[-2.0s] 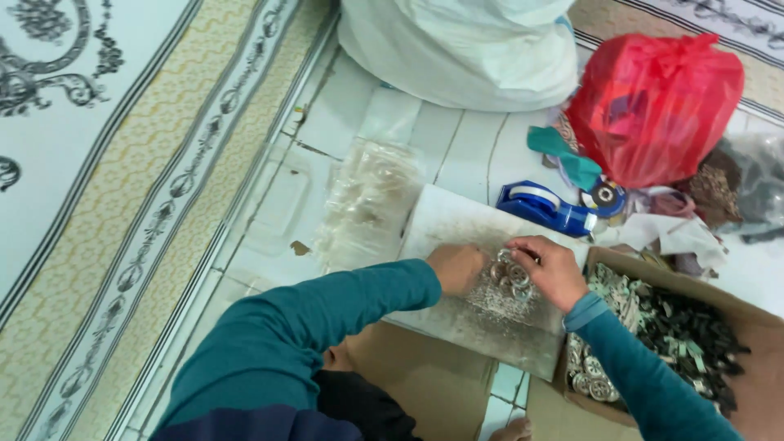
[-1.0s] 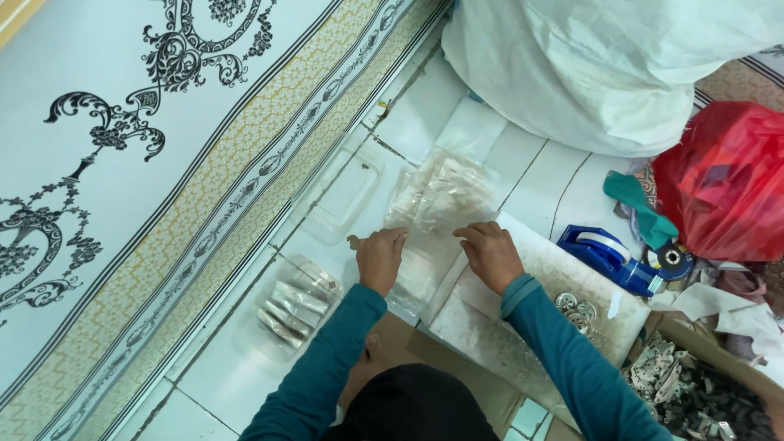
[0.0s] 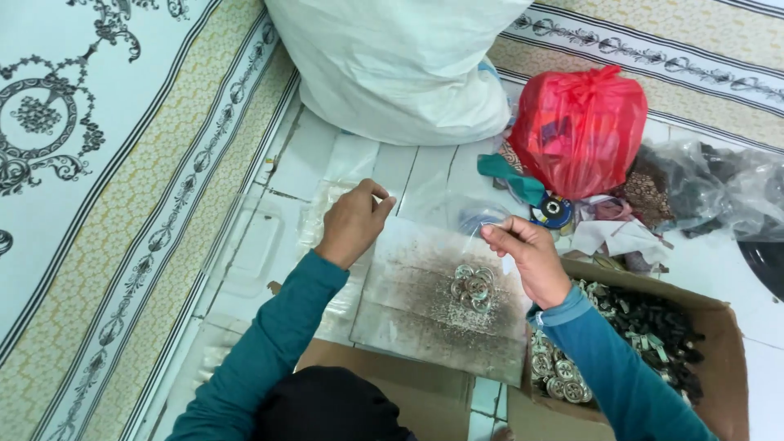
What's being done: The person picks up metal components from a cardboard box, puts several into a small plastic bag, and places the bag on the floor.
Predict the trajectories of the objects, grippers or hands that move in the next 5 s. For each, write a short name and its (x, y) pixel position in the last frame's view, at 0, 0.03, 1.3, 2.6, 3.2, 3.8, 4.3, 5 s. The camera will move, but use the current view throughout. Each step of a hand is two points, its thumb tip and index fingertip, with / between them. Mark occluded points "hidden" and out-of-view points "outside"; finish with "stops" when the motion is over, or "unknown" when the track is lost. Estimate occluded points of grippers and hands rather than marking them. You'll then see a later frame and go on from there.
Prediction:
small clear plastic bag: (439, 220) (443, 220) (487, 230) (496, 249) (500, 254) (495, 255) (489, 255) (492, 263)
left hand: (390, 203)/(382, 200) (404, 206)/(395, 199) (467, 226)/(485, 224) (474, 239)/(491, 228) (485, 249)/(497, 233) (475, 249)/(494, 235) (472, 242)/(489, 226) (470, 249)/(487, 235)
right hand: (485, 229)/(489, 238) (487, 229)/(491, 238) (487, 275)/(488, 267) (471, 299)/(471, 285) (534, 235)/(535, 226) (488, 298)/(489, 281) (525, 238)/(527, 226) (544, 248)/(546, 237)

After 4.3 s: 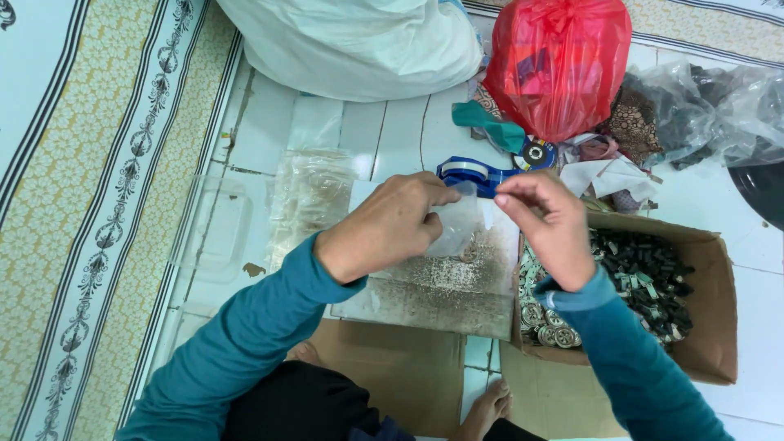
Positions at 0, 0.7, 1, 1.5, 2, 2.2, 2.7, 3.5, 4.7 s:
round metal ornament: hidden (504, 204) (484, 193) hidden hidden hidden hidden hidden hidden
round metal ornament: hidden hidden hidden hidden (500, 234) (529, 199) hidden hidden hidden
right hand: (499, 198)/(499, 185) (519, 208)/(520, 196) (499, 201)/(502, 191) (473, 256)/(468, 244) (485, 237)/(482, 223) (545, 198)/(546, 183) (460, 252)/(453, 234) (491, 217)/(500, 206) (452, 241)/(457, 232)

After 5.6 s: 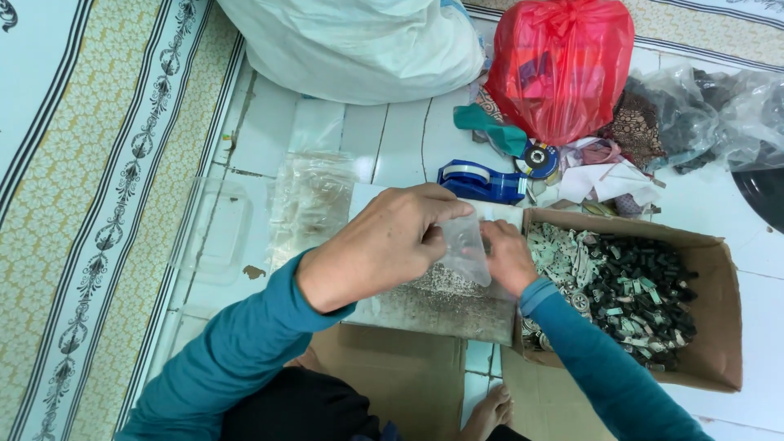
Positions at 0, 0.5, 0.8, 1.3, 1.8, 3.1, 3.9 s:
small clear plastic bag: (464, 247) (467, 242) (466, 234) (468, 245) (470, 243) (468, 232) (464, 255)
round metal ornament: hidden (494, 219) (477, 230) hidden hidden hidden hidden
left hand: (433, 232)/(467, 206) (435, 232)/(463, 209) (435, 231)/(456, 209) (437, 236)/(466, 207) (441, 235)/(466, 208) (440, 230)/(464, 205) (446, 230)/(481, 218)
right hand: (468, 252)/(475, 234) (500, 218)/(500, 211) (489, 234)/(492, 224) (462, 257)/(470, 235) (479, 252)/(477, 236) (480, 249)/(478, 235) (446, 255)/(443, 201)

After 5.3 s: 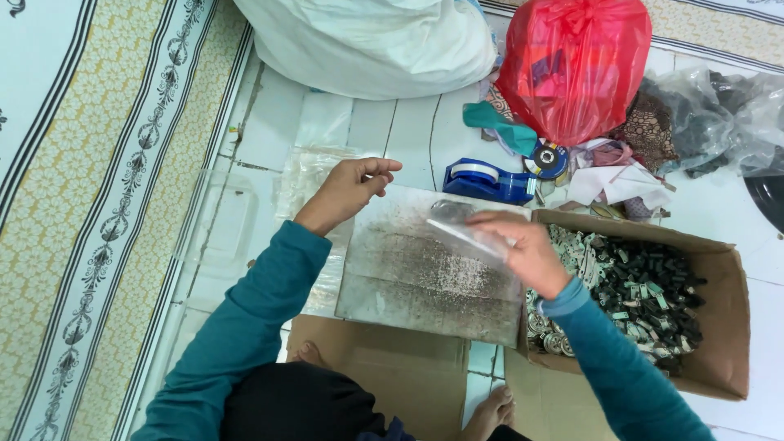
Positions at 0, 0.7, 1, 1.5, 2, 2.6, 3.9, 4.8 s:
small clear plastic bag: (468, 230) (452, 271) (458, 266) (483, 210) (496, 211) (441, 265) (441, 255) (442, 251)
left hand: (380, 181)/(397, 167) (445, 282)/(458, 255) (434, 247)/(451, 237) (453, 239)/(456, 200) (465, 246)/(474, 240) (412, 246)/(447, 236) (418, 286)/(410, 243) (428, 289)/(425, 262)
right hand: (475, 238)/(465, 232) (459, 303)/(443, 288) (478, 264)/(467, 253) (513, 183)/(494, 180) (536, 184)/(529, 171) (463, 319)/(450, 315) (452, 258)/(447, 252) (460, 280)/(461, 249)

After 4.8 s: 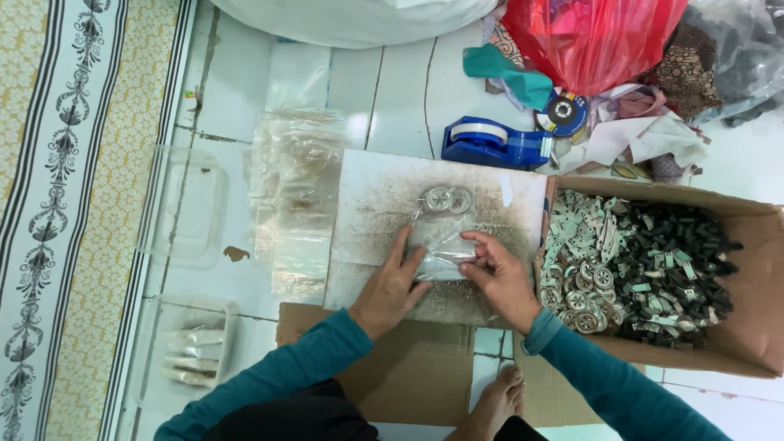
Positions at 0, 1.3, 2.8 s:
small clear plastic bag: (442, 236) (446, 227) (445, 219)
left hand: (427, 282)/(423, 251) (421, 234)/(419, 229) (420, 235)/(424, 222)
right hand: (464, 270)/(464, 234) (475, 243)/(471, 232) (462, 236)/(462, 231)

